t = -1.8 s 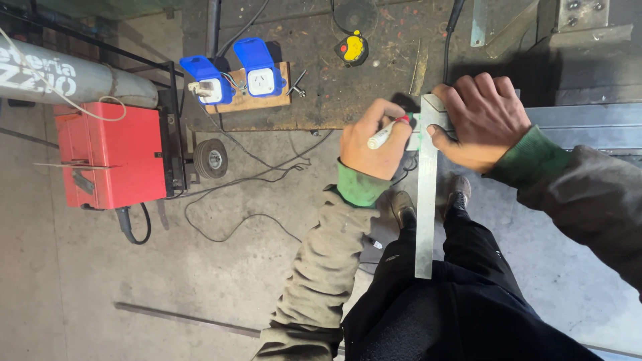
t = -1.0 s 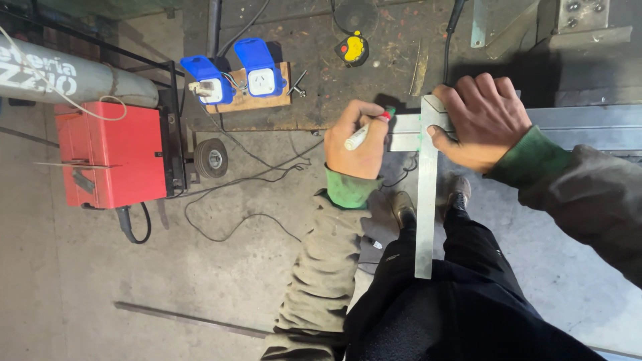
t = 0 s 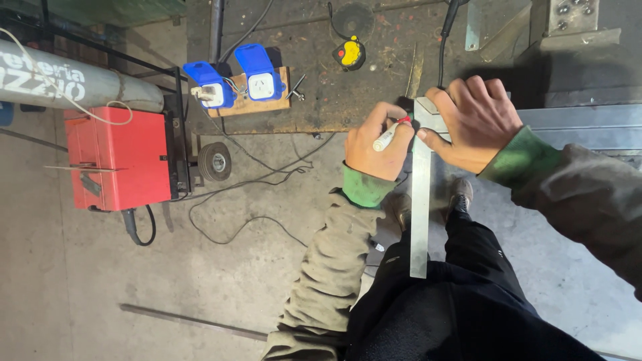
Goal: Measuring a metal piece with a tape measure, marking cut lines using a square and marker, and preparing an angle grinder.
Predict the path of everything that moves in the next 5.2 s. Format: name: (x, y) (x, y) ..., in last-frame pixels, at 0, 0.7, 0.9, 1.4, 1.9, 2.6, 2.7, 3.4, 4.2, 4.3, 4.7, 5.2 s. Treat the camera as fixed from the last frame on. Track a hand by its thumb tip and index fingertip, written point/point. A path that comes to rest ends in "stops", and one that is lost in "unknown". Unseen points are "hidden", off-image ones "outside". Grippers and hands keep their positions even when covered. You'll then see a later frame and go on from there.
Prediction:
green-tipped marker: (392, 133) (401, 155) (394, 178) (403, 150) (400, 134) (376, 193) (385, 205) (399, 167) (398, 163) (398, 163) (383, 196) (396, 198)
metal try square: (421, 172) (425, 173) (425, 170) (427, 174) (424, 176) (423, 178) (424, 177) (418, 150) (421, 151) (419, 149) (416, 159) (416, 154)
left hand: (405, 128)/(402, 121) (415, 146)/(414, 141) (413, 166)/(412, 162) (416, 144)/(413, 135) (414, 129)/(409, 119) (396, 183)/(388, 169) (414, 194)/(398, 188) (412, 162)/(407, 158) (413, 157)/(405, 149) (413, 157)/(405, 150) (400, 195)/(401, 181) (430, 209)/(415, 186)
right hand: (425, 132)/(435, 91) (428, 127)/(437, 89) (427, 128)/(437, 89) (429, 128)/(438, 88) (432, 129)/(438, 88) (425, 129)/(437, 92) (427, 130)/(435, 92) (420, 147)/(436, 128) (432, 146)/(438, 133) stops

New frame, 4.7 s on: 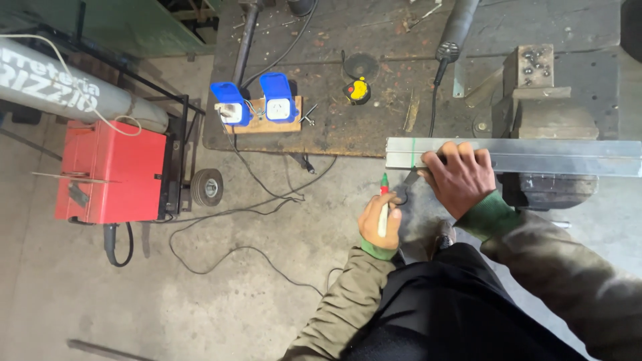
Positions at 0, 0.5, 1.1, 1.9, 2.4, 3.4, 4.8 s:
green-tipped marker: (383, 207) (396, 206) (398, 206) (396, 210) (400, 207) (399, 179) (399, 186)
metal try square: (411, 179) (411, 176) (413, 175) (414, 176) (415, 174) (422, 168) (412, 171)
left hand: (398, 205)/(398, 195) (425, 215)/(412, 196) (425, 216)/(416, 197) (427, 227)/(414, 200) (416, 231)/(416, 193) (418, 168)/(406, 175) (410, 190)/(409, 206)

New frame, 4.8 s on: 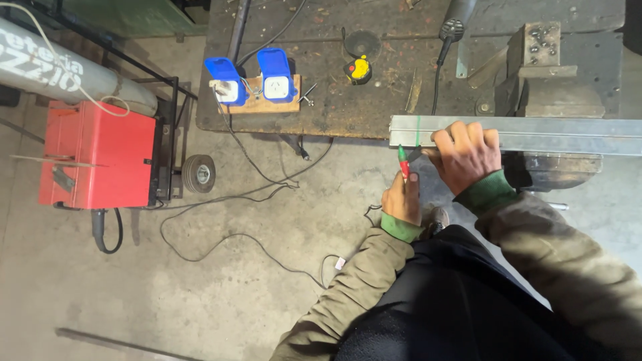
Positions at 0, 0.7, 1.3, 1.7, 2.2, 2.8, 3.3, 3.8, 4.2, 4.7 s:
green-tipped marker: (404, 168) (413, 174) (415, 173) (415, 170) (407, 180) (410, 184) (409, 182) (406, 176) (349, 186) (313, 78)
metal try square: (417, 153) (422, 152) (424, 152) (425, 151) (424, 153) (424, 155) (423, 154) (425, 154) (433, 163) (447, 41)
left hand: (416, 173)/(414, 190) (423, 180)/(418, 193) (426, 179)/(420, 193) (426, 175)/(420, 186) (416, 185)/(411, 193) (418, 189)/(409, 192) (419, 188)/(412, 193) (414, 181)/(405, 186) (365, 186)/(361, 186) (337, 82)/(337, 87)
right hand: (426, 143)/(441, 139) (433, 148)/(442, 139) (430, 146)/(440, 137) (431, 147)/(441, 139) (434, 141)/(443, 140) (435, 141)/(443, 142) (433, 145)/(444, 143) (434, 142)/(444, 142) (433, 159)/(445, 151) (475, 66)/(490, 45)

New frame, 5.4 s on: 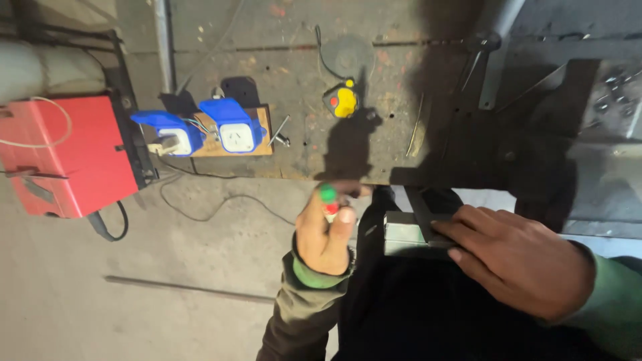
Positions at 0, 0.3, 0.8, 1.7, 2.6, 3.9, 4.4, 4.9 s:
green-tipped marker: (330, 206) (362, 193) (366, 178) (389, 164) (403, 169) (410, 174) stops
metal try square: (424, 218) (415, 202) (420, 195) (425, 199) (429, 208) (433, 205) stops
left hand: (351, 213)/(357, 192) (374, 200)/(378, 189) (366, 197)/(362, 182) (399, 165)/(399, 160) (415, 169)/(413, 161) (415, 169)/(419, 164) stops

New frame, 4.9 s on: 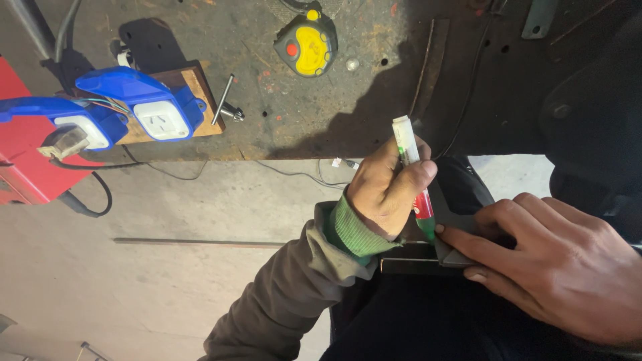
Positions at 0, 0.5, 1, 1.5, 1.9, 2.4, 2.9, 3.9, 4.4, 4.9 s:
green-tipped marker: (414, 176) (412, 157) (419, 173) (400, 152) (392, 162) (291, 216) outside outside outside outside
metal try square: (445, 217) (444, 216) (453, 218) (445, 212) (446, 209) (479, 199) outside outside stops
green marker cap: hidden hidden hidden hidden hidden hidden hidden hidden (552, 184) (527, 205)
left hand: (423, 169)/(429, 163) (430, 156)/(421, 144) (442, 172)/(434, 160) (414, 145)/(413, 137) (408, 152)/(409, 144) (292, 215)/(271, 206) outside outside outside outside
right hand: (480, 270)/(454, 237) (481, 272)/(453, 235) (481, 273)/(453, 235) (486, 273)/(457, 234) (487, 270)/(457, 231) (564, 245)/(536, 209) outside unknown

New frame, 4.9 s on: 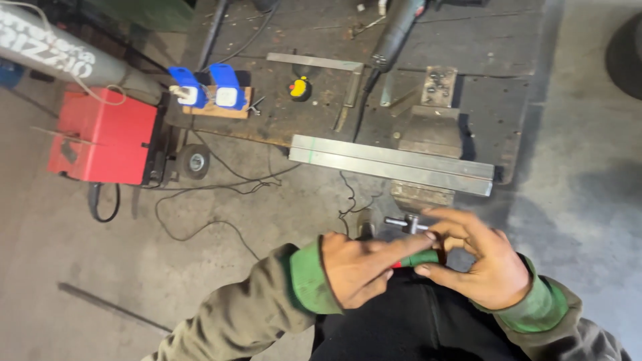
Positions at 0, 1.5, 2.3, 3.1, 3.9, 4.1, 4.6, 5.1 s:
green-tipped marker: (396, 264) (276, 93) stops
pair of square metal tubes: (391, 165) (394, 178) (389, 166) (398, 169) (402, 168) (397, 167) (378, 149) (432, 129)
green marker cap: (424, 258) (279, 75) stops
metal vise handle: (409, 224) (409, 224) (409, 224) (409, 224) (426, 232) (424, 239) (423, 260) hidden
left hand: (382, 270)/(421, 235) (336, 219)/(334, 218) (365, 160)/(360, 173) (445, 242)/(443, 236) (448, 224)/(454, 228) (447, 229)/(466, 229) (397, 242)/(451, 242) (463, 234)/(423, 189)
right hand: (425, 274)/(426, 215) (472, 212)/(482, 179) (468, 206)/(484, 174) (385, 196)/(362, 151) (388, 186)/(368, 152) (386, 187)/(368, 155) (370, 176)/(346, 132) (445, 160)/(372, 96)

